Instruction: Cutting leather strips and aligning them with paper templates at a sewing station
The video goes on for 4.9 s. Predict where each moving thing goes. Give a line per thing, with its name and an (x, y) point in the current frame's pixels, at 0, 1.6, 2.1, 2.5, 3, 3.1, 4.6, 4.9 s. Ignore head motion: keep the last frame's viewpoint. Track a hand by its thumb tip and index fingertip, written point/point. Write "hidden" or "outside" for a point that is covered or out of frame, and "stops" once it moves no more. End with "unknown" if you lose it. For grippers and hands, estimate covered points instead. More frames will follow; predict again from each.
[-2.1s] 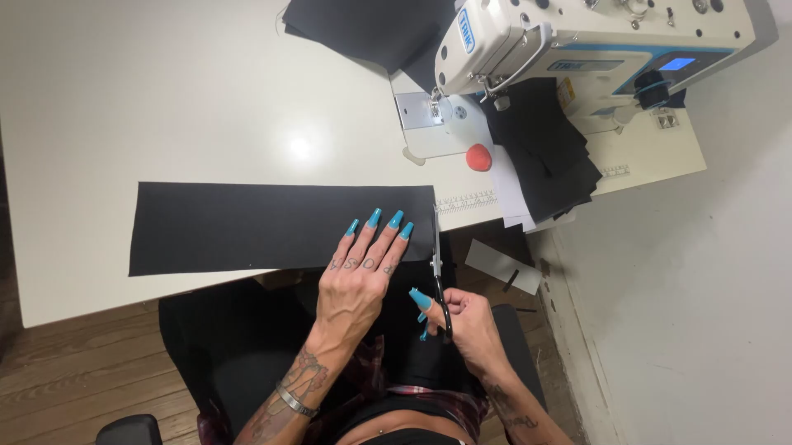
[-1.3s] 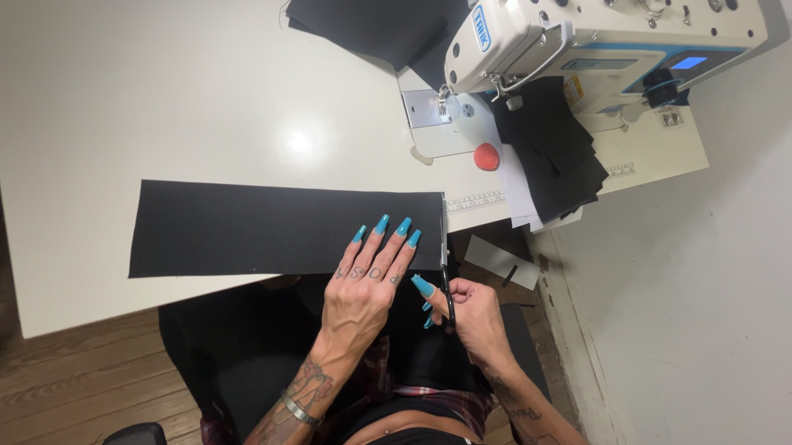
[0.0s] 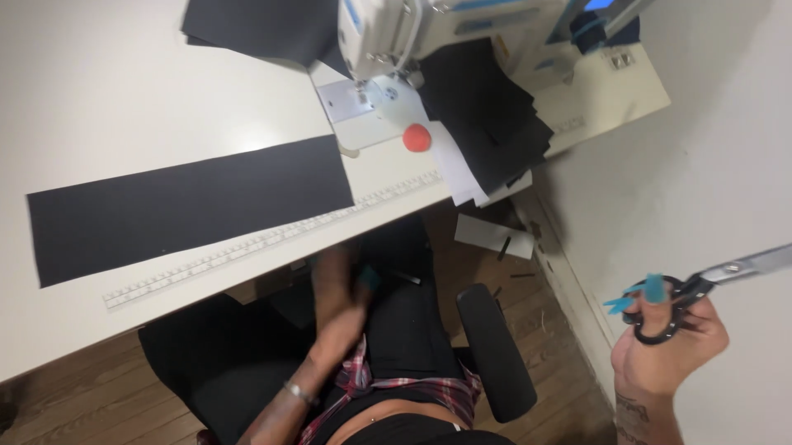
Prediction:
black rectangular leather strip: (192, 210) (192, 210) (251, 216) (353, 383) (152, 210) (133, 198) (127, 167) (127, 167)
black-handled scissors: (693, 289) (612, 71) stops
right hand: (654, 275)/(646, 289) (700, 78)/(706, 66) (395, 322)/(400, 290) (415, 381)/(397, 366) (381, 229)/(395, 160) (389, 241)/(382, 219) (515, 174)/(488, 138) (522, 143)/(494, 136)

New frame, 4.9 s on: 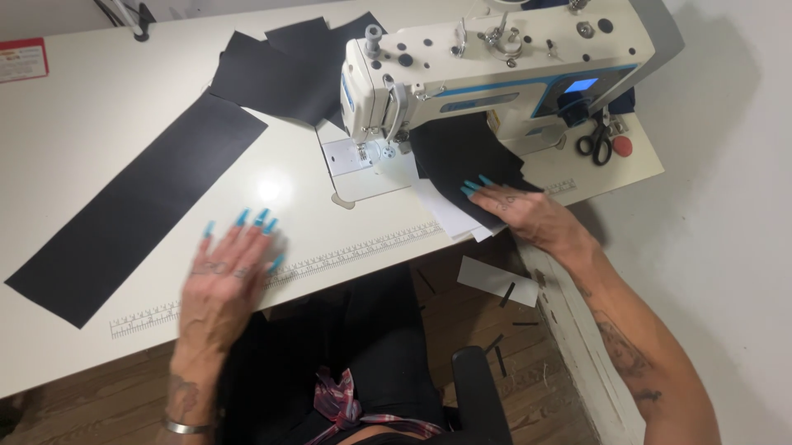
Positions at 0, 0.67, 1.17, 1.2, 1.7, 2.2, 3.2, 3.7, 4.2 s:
stack of black leather and white sheets: (473, 173) (446, 256) (434, 292) (433, 292) (478, 351) (693, 375) (377, 341) (354, 332) (346, 284)
white rectangular paper template: hidden hidden hidden hidden (463, 211) (445, 221) outside (406, 356) (306, 286)
left hand: (274, 265)/(275, 232) (421, 272)/(428, 262) (409, 332)/(419, 315) (411, 330)/(417, 311) (421, 345)/(443, 335) (450, 261)/(474, 247) outside/(412, 433) (424, 374)/(430, 340) (219, 406)/(207, 268)
right hand: (498, 205)/(470, 197) (452, 371)/(427, 340) (471, 289)/(463, 271) (461, 295)/(458, 277) (522, 355)/(511, 333) (706, 414)/(680, 387) unknown

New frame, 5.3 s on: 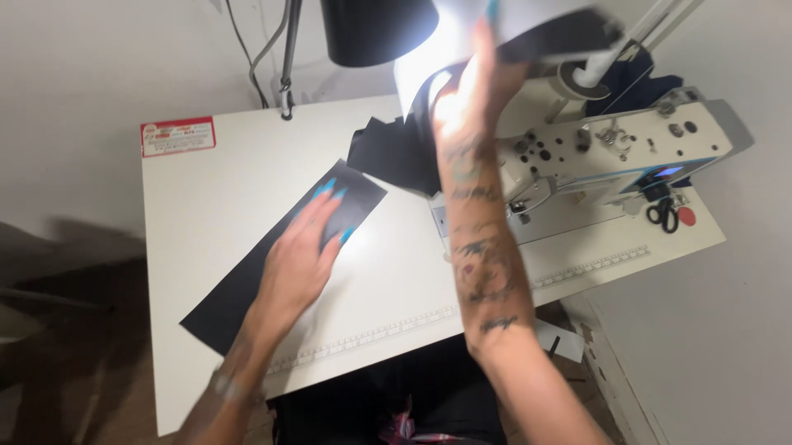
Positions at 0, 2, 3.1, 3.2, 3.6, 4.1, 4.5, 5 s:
black rectangular leather strip: (275, 260) (259, 285) (236, 335) (228, 331) (218, 333) (243, 281) (298, 332) (306, 329)
stack of black leather and white sheets: (507, 52) (432, 88) (447, 128) stops
white rectangular paper template: (476, 27) (449, 65) (458, 127) stops
long folded black leather piece: (394, 155) (394, 155) (371, 216) (365, 224) (382, 321) (458, 299) (219, 290) (257, 202)
left hand: (340, 233)/(343, 196) (392, 135)/(370, 139) (320, 222)/(290, 171) (298, 302)/(259, 242) (265, 366)/(231, 314) (281, 313)/(267, 266) (320, 377)/(327, 328) (332, 371)/(338, 318)
right hand: (491, 7)/(518, 23) (461, 57)/(479, 77) (348, 212)/(375, 151) (356, 261)/(376, 190) (411, 378)/(394, 335) (532, 271)/(526, 258) (243, 242)/(250, 222) (301, 141)/(312, 131)

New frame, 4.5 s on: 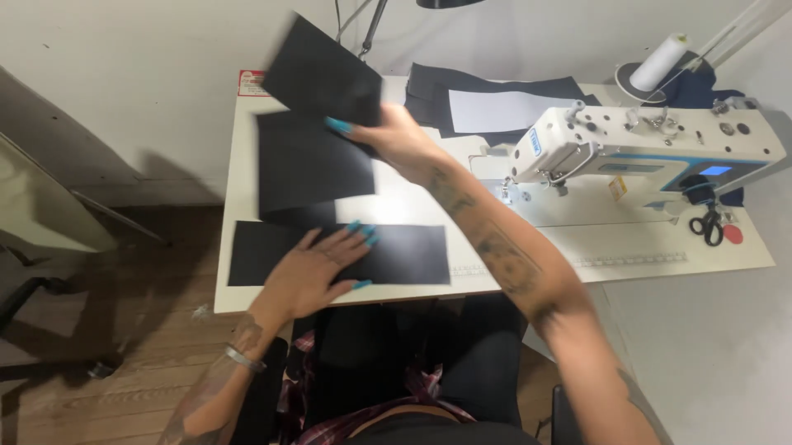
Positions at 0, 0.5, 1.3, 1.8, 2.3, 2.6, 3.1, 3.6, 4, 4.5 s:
black rectangular leather strip: (340, 255) (348, 250) (360, 241) (360, 241) (360, 241) (360, 241) (360, 241) (388, 277) (435, 300) (567, 274)
white rectangular paper template: (510, 112) (510, 112) (510, 112) (510, 112) (514, 105) (472, 97) (342, 213) (355, 232) (380, 259) (422, 228)
long folded black leather piece: (319, 130) (336, 123) (346, 58) (402, 78) stops
left hand: (357, 284)/(369, 247) (368, 281)/(380, 241) (346, 135)/(340, 104) (470, 117)/(470, 110) (448, 105)/(452, 113) (436, 65)/(425, 92) (253, 258)/(269, 217) (425, 258)/(417, 212) (444, 290)/(447, 252) (406, 192)/(410, 199)
right hand: (329, 126)/(335, 116) (373, 89)/(383, 85) (423, 231)/(426, 228) (483, 317)/(492, 331) (519, 302)/(517, 310) (514, 303)/(511, 306) (438, 309)/(447, 257) (484, 294)/(488, 291) (516, 281)/(514, 281) (625, 258)/(621, 262)

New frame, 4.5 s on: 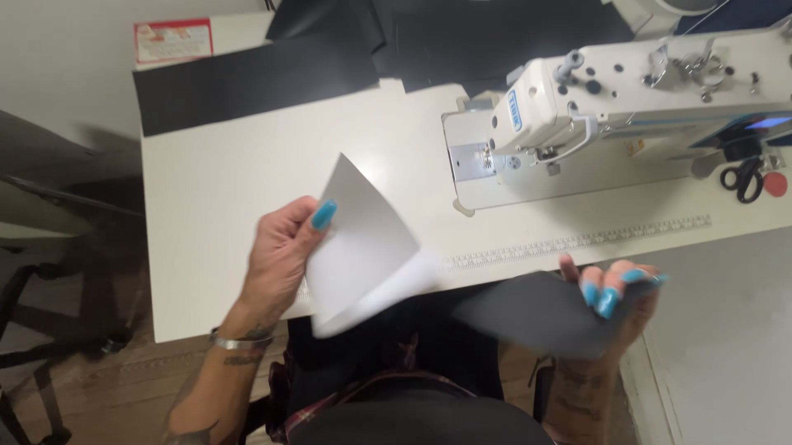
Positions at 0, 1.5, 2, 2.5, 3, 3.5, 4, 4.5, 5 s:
black rectangular leather strip: (544, 315) (455, 289) (452, 297) (462, 288) (464, 280) (467, 291) (471, 300) (480, 317) (486, 324)
white rectangular paper template: (365, 253) (433, 242) (468, 260) (449, 243) (453, 236) (447, 245) (447, 253) (473, 267) (396, 224)
left hand: (336, 216)/(346, 220) (422, 271)/(415, 289) (415, 259)/(380, 304) (430, 267)/(432, 253) (429, 262)/(436, 256) (430, 274)/(438, 265) (435, 282)/(440, 272) (450, 293)/(459, 281) (405, 330)/(405, 329)
right hand: (627, 276)/(621, 282) (498, 282)/(518, 256) (491, 294)/(517, 271) (504, 279)/(519, 255) (508, 278)/(523, 260) (512, 287)/(529, 270) (521, 289)/(533, 276) (511, 300)/(521, 266) (588, 254)/(602, 244)

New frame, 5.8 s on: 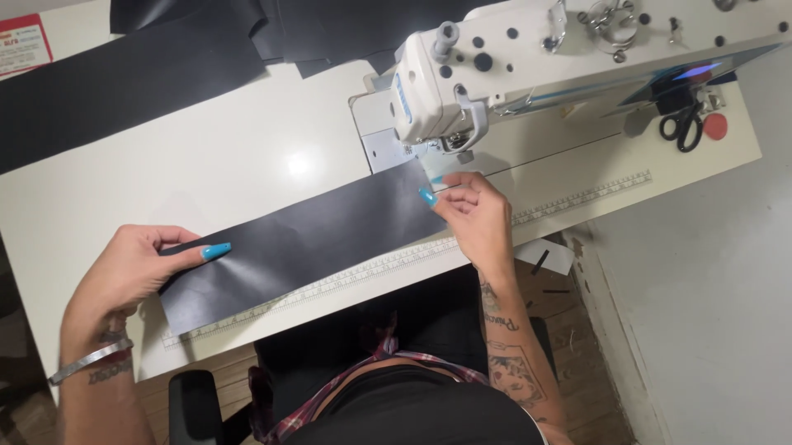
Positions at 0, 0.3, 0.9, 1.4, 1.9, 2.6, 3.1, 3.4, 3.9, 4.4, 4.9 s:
black rectangular leather strip: (303, 244) (302, 242) (296, 237) (299, 235) (297, 228) (291, 214) (291, 214) (293, 214) (293, 218) (294, 229) (290, 247)
white rectangular paper template: (179, 216) (167, 253) (143, 327) hidden hidden hidden hidden hidden hidden hidden hidden
left hand: (217, 247)/(214, 253) (212, 239)/(202, 249) (180, 255)/(166, 234) (190, 238)/(174, 230) (407, 246)/(408, 189) (398, 226)/(398, 172) (401, 221)/(399, 169) (400, 222)/(399, 170) (402, 214)/(401, 171) (403, 220)/(407, 180) (409, 238)/(399, 187)
right hand: (431, 199)/(441, 182) (428, 196)/(447, 186) (419, 201)/(441, 180) (422, 195)/(444, 185) (429, 194)/(452, 171) (412, 173)/(454, 129) (415, 172)/(462, 124) (417, 173)/(463, 123) (421, 181)/(459, 148) (451, 203)/(457, 182) (439, 252)/(426, 232)

